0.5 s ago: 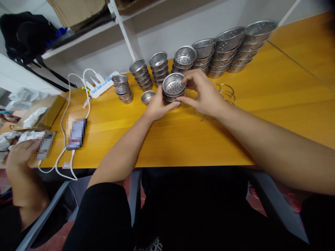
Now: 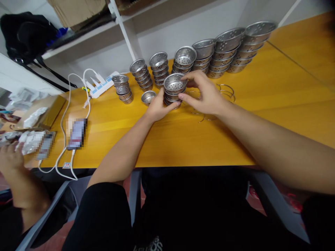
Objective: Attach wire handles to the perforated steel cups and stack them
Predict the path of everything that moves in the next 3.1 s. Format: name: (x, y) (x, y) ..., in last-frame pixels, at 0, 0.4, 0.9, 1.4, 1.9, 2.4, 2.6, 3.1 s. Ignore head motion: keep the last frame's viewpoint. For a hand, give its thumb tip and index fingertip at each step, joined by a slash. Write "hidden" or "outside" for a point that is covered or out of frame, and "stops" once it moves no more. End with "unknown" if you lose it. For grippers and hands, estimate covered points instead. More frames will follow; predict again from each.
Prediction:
stack of small perforated steel cups: (174, 89) (173, 89) (171, 95) (120, 110) (106, 96) (109, 97) (109, 99) (111, 99)
left hand: (178, 103)/(172, 87) (178, 104)/(171, 85) (177, 105)/(167, 83) (131, 119)/(121, 105) (117, 97)/(101, 90) (119, 100)/(105, 91) (120, 103)/(106, 92) (101, 97)/(88, 87)
right hand: (176, 101)/(176, 82) (176, 100)/(176, 82) (180, 103)/(180, 77) (183, 97)/(179, 81) (181, 99)/(178, 86) (179, 100)/(178, 91) stops

